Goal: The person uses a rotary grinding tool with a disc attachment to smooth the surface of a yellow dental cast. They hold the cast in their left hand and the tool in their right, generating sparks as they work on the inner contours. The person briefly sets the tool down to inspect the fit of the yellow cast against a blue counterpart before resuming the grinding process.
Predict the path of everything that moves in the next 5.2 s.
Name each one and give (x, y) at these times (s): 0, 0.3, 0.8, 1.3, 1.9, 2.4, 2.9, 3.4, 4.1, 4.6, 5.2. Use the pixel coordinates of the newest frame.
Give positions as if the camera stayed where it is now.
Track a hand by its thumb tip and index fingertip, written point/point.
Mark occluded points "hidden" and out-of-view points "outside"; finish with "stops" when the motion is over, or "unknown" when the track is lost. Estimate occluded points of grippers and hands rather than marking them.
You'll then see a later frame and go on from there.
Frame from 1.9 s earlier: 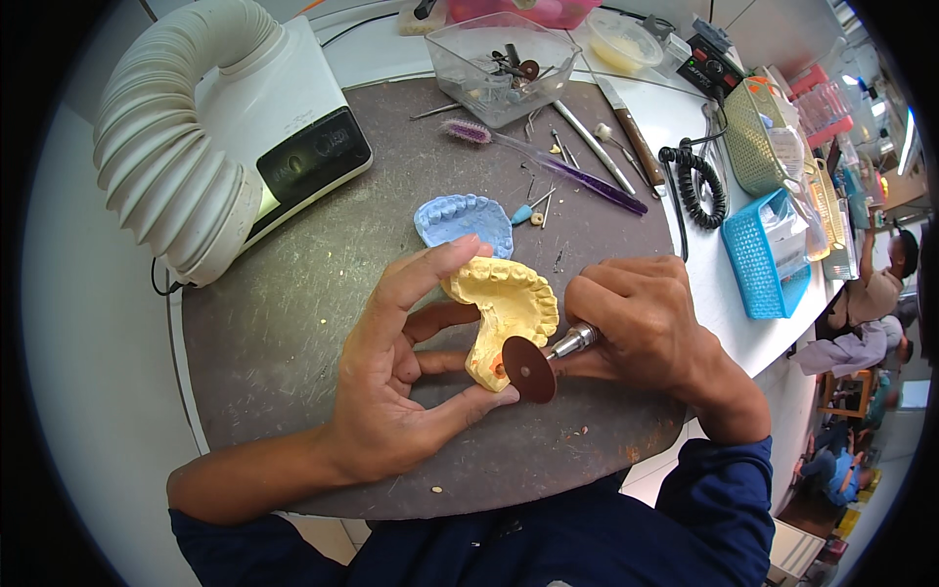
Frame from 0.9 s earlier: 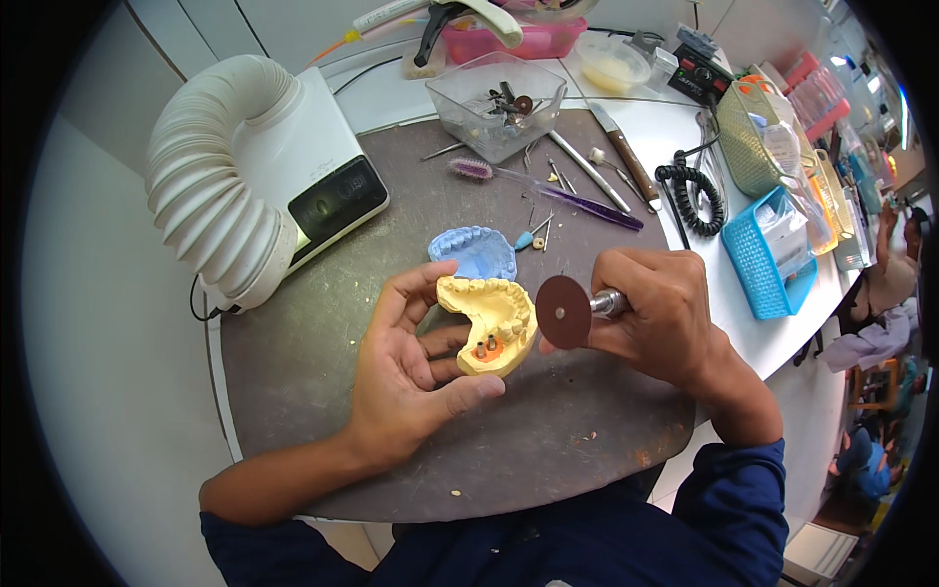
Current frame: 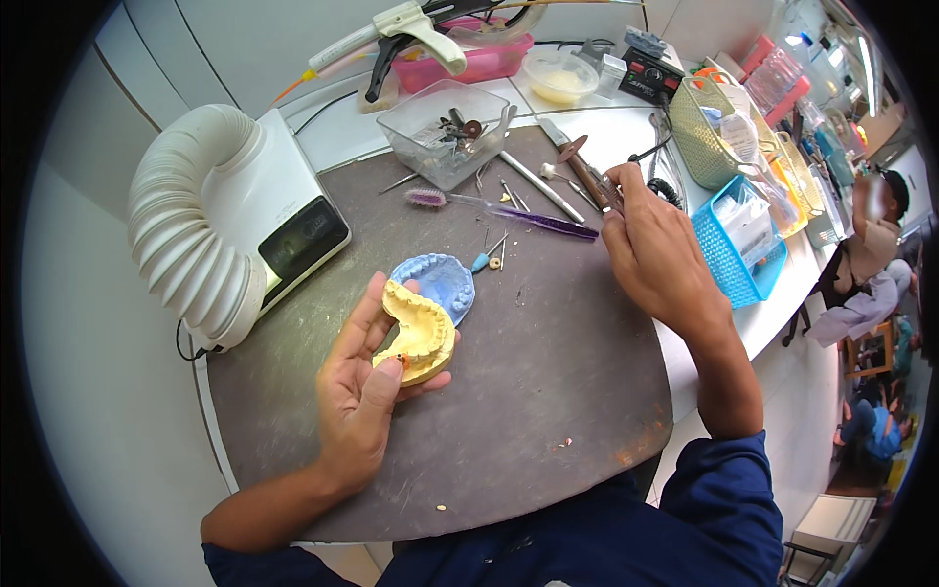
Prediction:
yellow dental cast: (418, 333) (412, 326) (387, 293) (381, 296) (384, 305) (422, 322) (438, 336) (440, 344) (440, 342) (439, 344) (417, 324)
rotary grinding tool with disc: (613, 198) (618, 213) (586, 231) stops
blue dental cast: (437, 286) (437, 286) (437, 286) (438, 294) (494, 351) (490, 376) stops
left hand: (400, 357)/(380, 276) (424, 374)/(378, 268) (398, 339)/(366, 279) (393, 337)/(366, 288) (402, 345)/(372, 300) (423, 377)/(397, 313) (435, 402)/(406, 339) (434, 407)/(397, 348) (434, 409)/(398, 353) (454, 414)/(396, 282) (437, 382)/(375, 275)
right hand: (607, 214)/(615, 190) (609, 210)/(608, 180) (574, 245)/(585, 210) (453, 318)/(465, 255) (521, 390)/(520, 338) (455, 365)/(425, 301) (472, 364)/(435, 282) (474, 371)/(437, 289) (476, 375)/(437, 292) (474, 382)/(438, 297) (579, 233)/(597, 212)

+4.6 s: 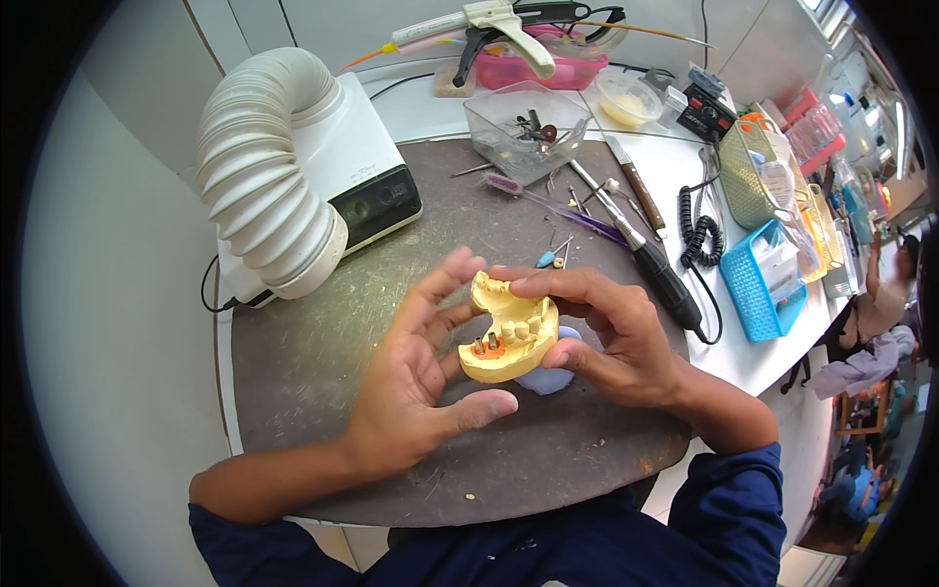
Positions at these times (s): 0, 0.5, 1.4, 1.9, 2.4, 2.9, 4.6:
yellow dental cast: (511, 329) (481, 308) (508, 341) (508, 341) (508, 340) (509, 340) hidden
rotary grinding tool with disc: (641, 247) (640, 243) (600, 353) stops
left hand: (515, 400)/(471, 262) (493, 368)/(444, 253) (526, 415)/(489, 291) stops
right hand: (541, 369)/(514, 283) (632, 247)/(651, 231) (545, 389)/(602, 349) stops

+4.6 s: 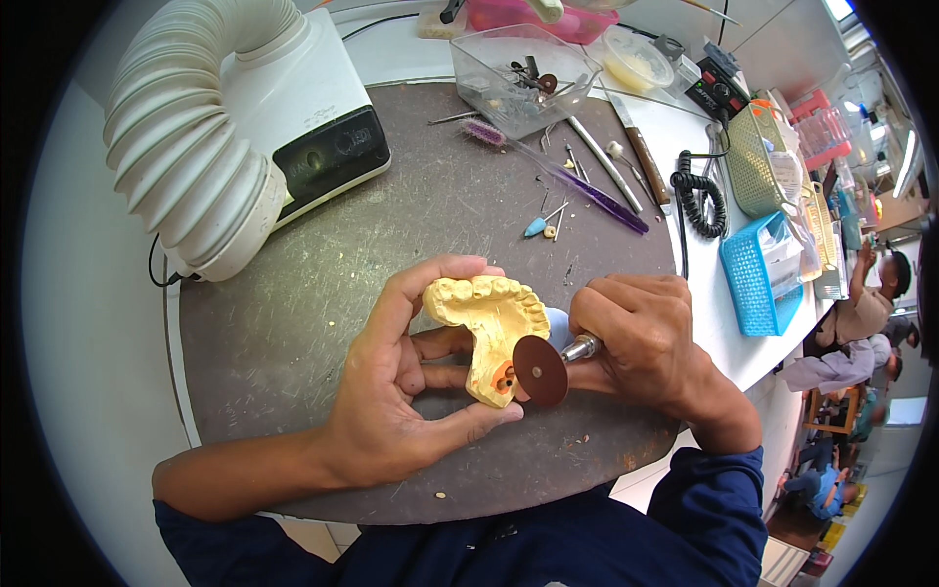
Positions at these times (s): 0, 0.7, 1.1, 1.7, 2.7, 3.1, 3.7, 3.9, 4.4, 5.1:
yellow dental cast: hidden hidden (495, 327) (494, 326) (498, 320) (511, 318) stops

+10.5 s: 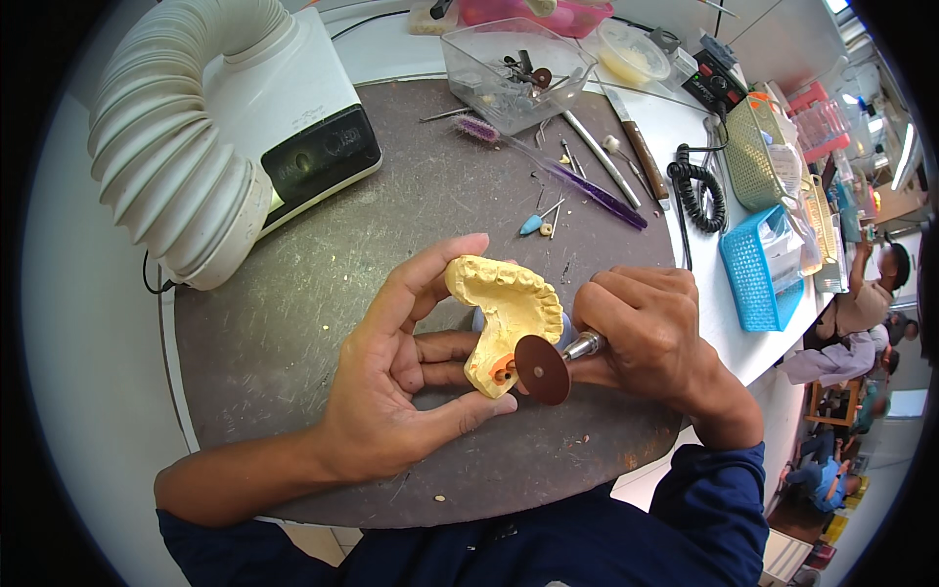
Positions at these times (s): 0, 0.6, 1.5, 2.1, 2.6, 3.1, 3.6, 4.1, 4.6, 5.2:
yellow dental cast: (509, 316) (506, 315) (453, 261) (398, 221) (408, 236) (493, 316) (511, 336) stops
rotary grinding tool with disc: (600, 340) (601, 336) (655, 275) (654, 276) (652, 276) (631, 335) (599, 357) stops
left hand: (506, 403)/(467, 234) (507, 403)/(466, 235) (460, 333)/(417, 192) (401, 302)/(366, 149) (400, 301)/(377, 162) (483, 400)/(448, 220) (504, 436)/(467, 241) (504, 432)/(467, 243) unknown
right hand: (538, 372)/(599, 327) (536, 369)/(605, 327) (574, 303)/(645, 284) (580, 302)/(649, 282) (577, 303)/(645, 281) (551, 369)/(633, 330) (540, 384)/(602, 343) stops

